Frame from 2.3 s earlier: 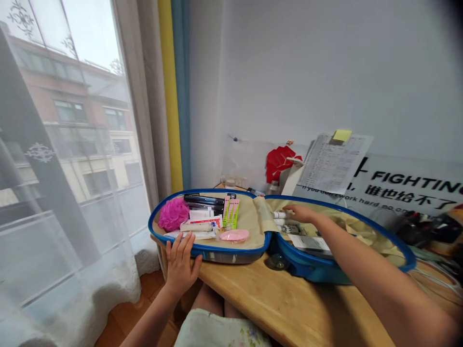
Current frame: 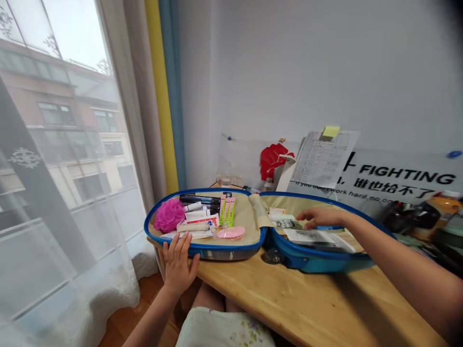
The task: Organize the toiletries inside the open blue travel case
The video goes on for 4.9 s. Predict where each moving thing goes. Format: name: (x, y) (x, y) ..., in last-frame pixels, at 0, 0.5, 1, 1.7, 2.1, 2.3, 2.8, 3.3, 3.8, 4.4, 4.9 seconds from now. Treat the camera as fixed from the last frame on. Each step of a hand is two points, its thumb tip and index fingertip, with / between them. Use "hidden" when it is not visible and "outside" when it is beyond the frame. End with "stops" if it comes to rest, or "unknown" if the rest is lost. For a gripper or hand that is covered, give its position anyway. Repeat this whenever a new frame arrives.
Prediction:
long white box: (304, 236) (299, 236) (299, 235) (302, 200) (229, 184) (206, 190) (185, 196) (191, 195) stops
tiny metallic item: hidden hidden hidden hidden hidden hidden hidden hidden hidden (285, 207) (222, 223)
right hand: (303, 226)/(298, 223) (326, 241)/(306, 233) (326, 242)/(307, 233) (320, 207)/(310, 196) (243, 193)/(240, 181) (216, 193)/(217, 185) (194, 198)/(195, 192) (265, 200)/(267, 201) (320, 247)/(312, 244) (282, 212)/(284, 214) (221, 224)/(223, 223)

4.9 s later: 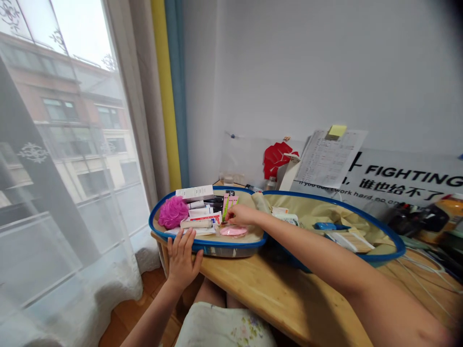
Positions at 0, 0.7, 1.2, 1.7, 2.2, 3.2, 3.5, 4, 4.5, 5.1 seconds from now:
black cylindrical bottle: hidden (312, 239) (325, 244) (309, 212) (205, 220) (198, 229) stops
small white and orange box: (280, 210) (280, 210) (280, 210) (280, 210) (280, 210) (280, 210) (278, 210) (282, 192) (233, 221) (233, 222)
left hand: (198, 249)/(193, 230) (198, 248)/(193, 230) (198, 248)/(193, 230) (198, 248)/(193, 230) (198, 248)/(190, 229) (199, 234)/(201, 219) stops
right hand: (224, 222)/(226, 221) (324, 243)/(306, 234) (336, 257)/(316, 251) (321, 218)/(312, 208) (214, 229)/(212, 210) (278, 202)/(279, 200) (278, 211)/(279, 209) (281, 195)/(282, 198) (241, 223)/(241, 219) (237, 215)/(238, 219)

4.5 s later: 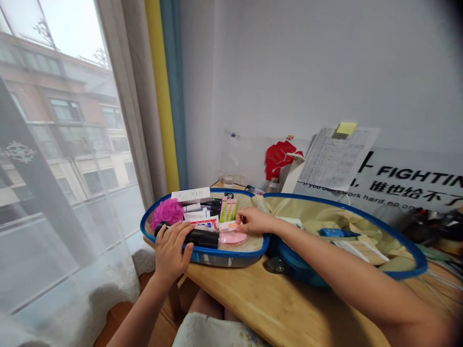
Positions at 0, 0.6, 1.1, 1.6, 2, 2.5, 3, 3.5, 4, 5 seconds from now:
white toiletry bottle: (291, 222) (291, 222) (284, 221) (279, 220) (278, 220) (286, 209) (211, 208) (198, 223) (205, 228) (205, 228)
right hand: (238, 228)/(239, 225) (235, 219)/(235, 224) (247, 203)/(243, 202) (282, 221)/(282, 218) (280, 220)/(280, 217) (291, 210)/(292, 207) (220, 213)/(217, 206) (205, 228)/(199, 221) (230, 194)/(226, 194) unknown

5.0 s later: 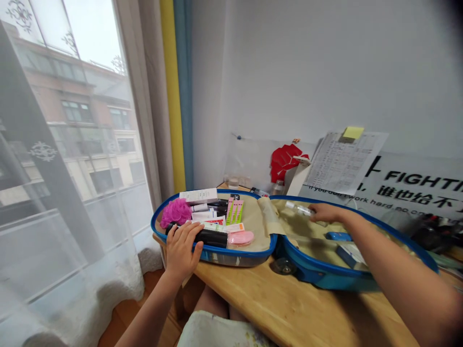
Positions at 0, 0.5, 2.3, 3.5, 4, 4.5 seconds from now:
clear labeled bottle: hidden (218, 212) (205, 219) stops
blue bottle: (339, 236) (339, 236) (325, 207) (200, 207) stops
pack of cotton swabs: (376, 257) (376, 257) (376, 257) (376, 257) (376, 257) (312, 236)

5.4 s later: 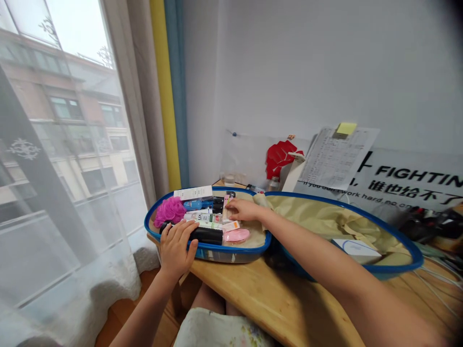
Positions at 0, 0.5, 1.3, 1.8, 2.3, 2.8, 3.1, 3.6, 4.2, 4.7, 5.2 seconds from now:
blue travel case: (270, 232) (270, 232) (270, 232) (270, 232) (270, 232) (270, 232) (270, 232) (270, 232) (241, 222) (230, 219) (232, 221)
black cylindrical bottle: (197, 234) (196, 234) (195, 234) (195, 233) (196, 233) (195, 232) (168, 205) stops
white and blue flat box: (357, 251) (357, 251) (345, 249) (293, 197) (230, 205) (231, 209) (231, 210) (231, 210) (231, 210) (231, 210) (212, 196)
left hand: (194, 238)/(198, 225) (195, 238)/(198, 224) (194, 238)/(197, 225) (195, 237)/(198, 224) (195, 238)/(198, 225) (195, 236)/(198, 222) (199, 238)/(204, 221) (228, 247)/(233, 239) (193, 227)/(200, 219) (195, 204)/(196, 200) (214, 202)/(202, 197)
right hand: (230, 219)/(225, 209) (285, 198)/(284, 192) (337, 241)/(343, 243) (289, 208)/(290, 186) (234, 220)/(228, 205) (231, 218)/(227, 205) (287, 230)/(280, 218) (346, 274)/(338, 265) (301, 266)/(295, 262) (315, 272)/(301, 252) (374, 279)/(360, 255)

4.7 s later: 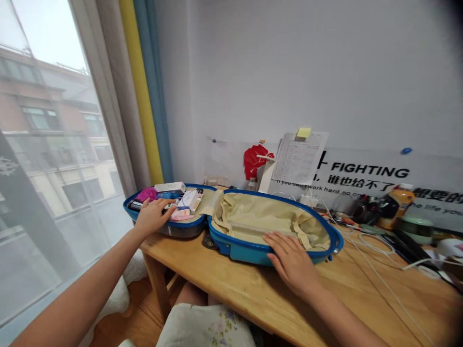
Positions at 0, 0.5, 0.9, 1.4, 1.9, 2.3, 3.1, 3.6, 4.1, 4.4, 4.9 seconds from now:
pack of cotton swabs: (202, 205) (202, 205) (202, 205) (202, 205) (202, 205) (202, 205) (202, 205) (199, 202) (198, 200) (202, 193) (297, 224)
white and blue flat box: (190, 200) (192, 198) (192, 195) (247, 202) (290, 242) stops
left hand: (173, 206)/(175, 202) (194, 203)/(183, 200) (190, 198)/(182, 193) (239, 211)/(242, 194) (280, 251)/(280, 237) (282, 254)/(283, 237) (288, 240)/(284, 229) (216, 189)/(210, 187) (202, 206)/(189, 198) (203, 199)/(191, 187) (285, 233)/(283, 211)
right hand: (270, 252)/(263, 238) (316, 253)/(309, 236) (317, 253)/(310, 237) unknown

